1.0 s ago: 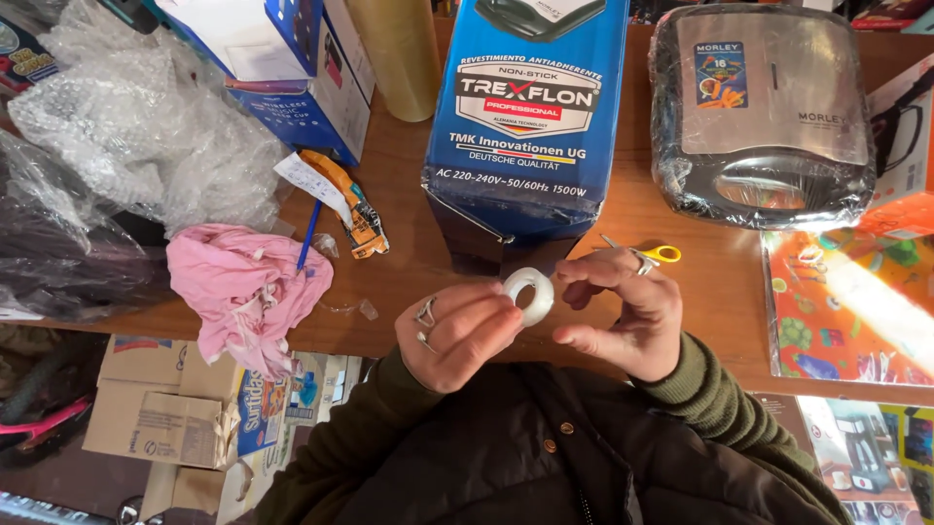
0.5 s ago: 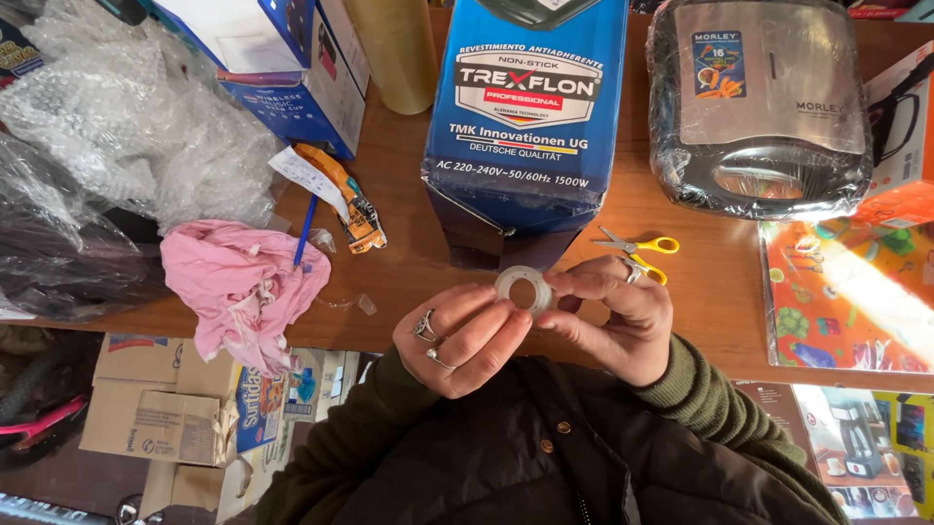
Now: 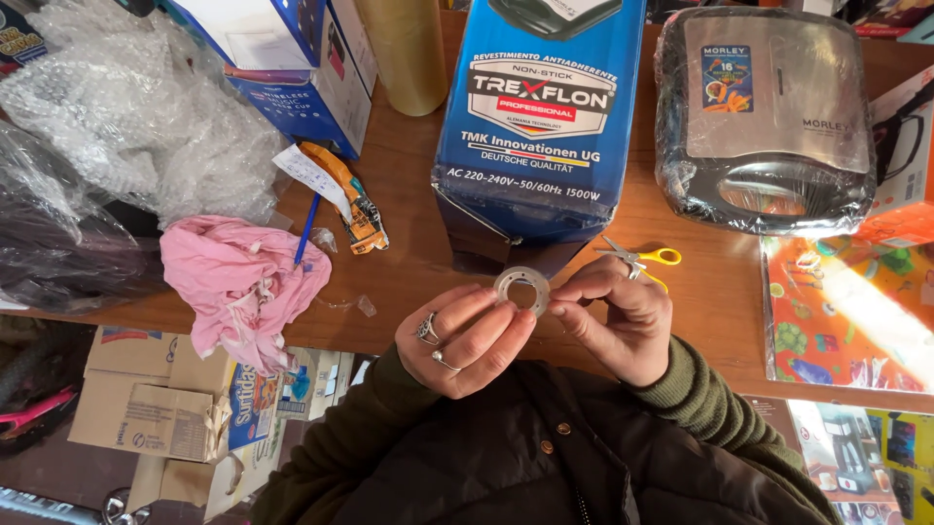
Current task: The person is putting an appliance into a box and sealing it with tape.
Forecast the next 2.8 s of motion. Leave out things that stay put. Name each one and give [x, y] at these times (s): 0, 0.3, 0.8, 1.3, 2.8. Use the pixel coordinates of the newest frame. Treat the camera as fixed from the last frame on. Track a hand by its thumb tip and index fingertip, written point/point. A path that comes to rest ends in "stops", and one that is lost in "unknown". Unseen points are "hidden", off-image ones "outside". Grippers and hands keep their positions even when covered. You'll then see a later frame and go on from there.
small roll of clear tape: [521, 292] [523, 297] [367, 229] [376, 169] hidden
left hand: [516, 315]/[531, 312] [525, 312]/[522, 306] [419, 239]/[390, 232] [439, 196]/[416, 146] [436, 232]/[430, 175]
right hand: [557, 309]/[561, 297] [554, 311]/[559, 300] [651, 260]/[658, 253] [641, 230]/[648, 224] [564, 257]/[550, 198]

